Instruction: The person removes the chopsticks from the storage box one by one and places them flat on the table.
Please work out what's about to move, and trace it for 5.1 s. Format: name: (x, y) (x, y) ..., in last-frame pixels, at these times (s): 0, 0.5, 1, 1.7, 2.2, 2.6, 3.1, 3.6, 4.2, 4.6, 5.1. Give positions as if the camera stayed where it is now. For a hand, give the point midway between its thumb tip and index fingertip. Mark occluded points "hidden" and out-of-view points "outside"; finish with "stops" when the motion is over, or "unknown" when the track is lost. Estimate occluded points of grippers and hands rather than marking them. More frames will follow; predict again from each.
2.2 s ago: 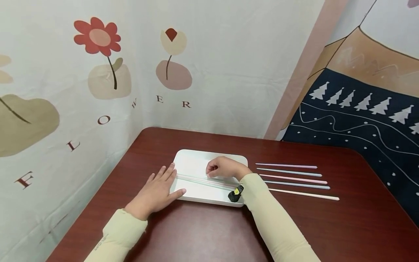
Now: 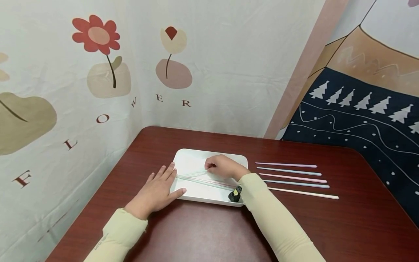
light green chopstick: (209, 170) (211, 164) (235, 159) (288, 180) (300, 196) (301, 199) (302, 200) (309, 201) stops
right hand: (202, 171) (202, 164) (227, 161) (279, 181) (293, 197) (292, 199) (291, 199) (277, 184) (233, 166) (210, 169) (201, 177)

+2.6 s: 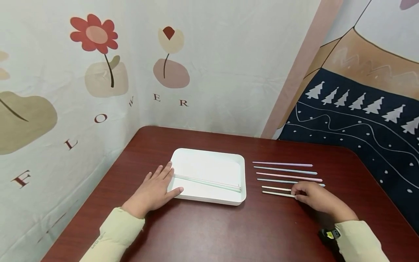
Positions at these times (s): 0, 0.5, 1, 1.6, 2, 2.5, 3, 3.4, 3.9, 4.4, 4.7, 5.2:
cream chopstick: (207, 180) (207, 180) (207, 180) (207, 180) (207, 180) (207, 180) (204, 178) (204, 175) (204, 173) (205, 170) (206, 166) (214, 160)
right hand: (288, 197) (287, 197) (274, 183) (230, 165) (208, 168) (199, 176) (196, 178) (196, 175) (195, 175) (196, 171) (197, 167) (206, 161)

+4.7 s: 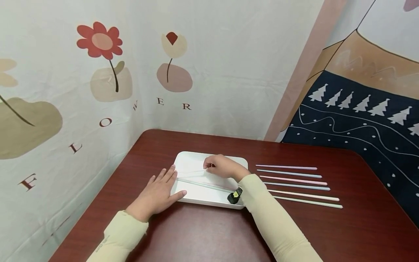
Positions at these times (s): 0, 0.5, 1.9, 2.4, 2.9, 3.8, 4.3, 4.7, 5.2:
cream chopstick: (209, 169) (217, 163) (302, 202) (302, 207) stops
right hand: (200, 171) (209, 164) (294, 202) (293, 207) (273, 191) (205, 177) (201, 183) stops

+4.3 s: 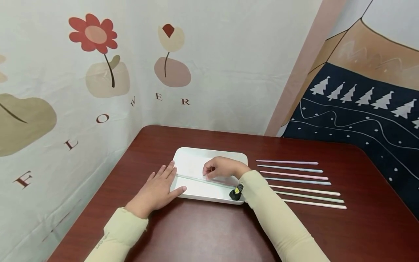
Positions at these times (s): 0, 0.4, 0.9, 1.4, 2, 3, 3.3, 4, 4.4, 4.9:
pink chopstick: (209, 180) (208, 179) (207, 177) (207, 175) (210, 168) (282, 177) (302, 193) (308, 211) (308, 212) (315, 215)
right hand: (201, 179) (200, 178) (199, 178) (200, 176) (203, 169) (273, 178) (292, 193) (297, 209) (297, 209) (280, 189)

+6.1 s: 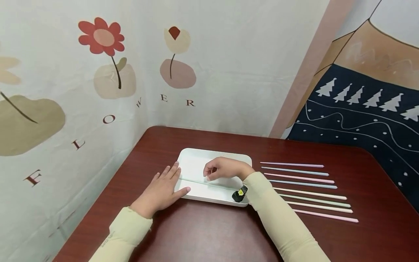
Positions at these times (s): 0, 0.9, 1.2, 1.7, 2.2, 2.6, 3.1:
mint green chopstick: (213, 185) (208, 179) (209, 175) (214, 169) (235, 170) (274, 176) hidden
right hand: (202, 179) (201, 180) (202, 176) (205, 169) (226, 169) (267, 178) unknown

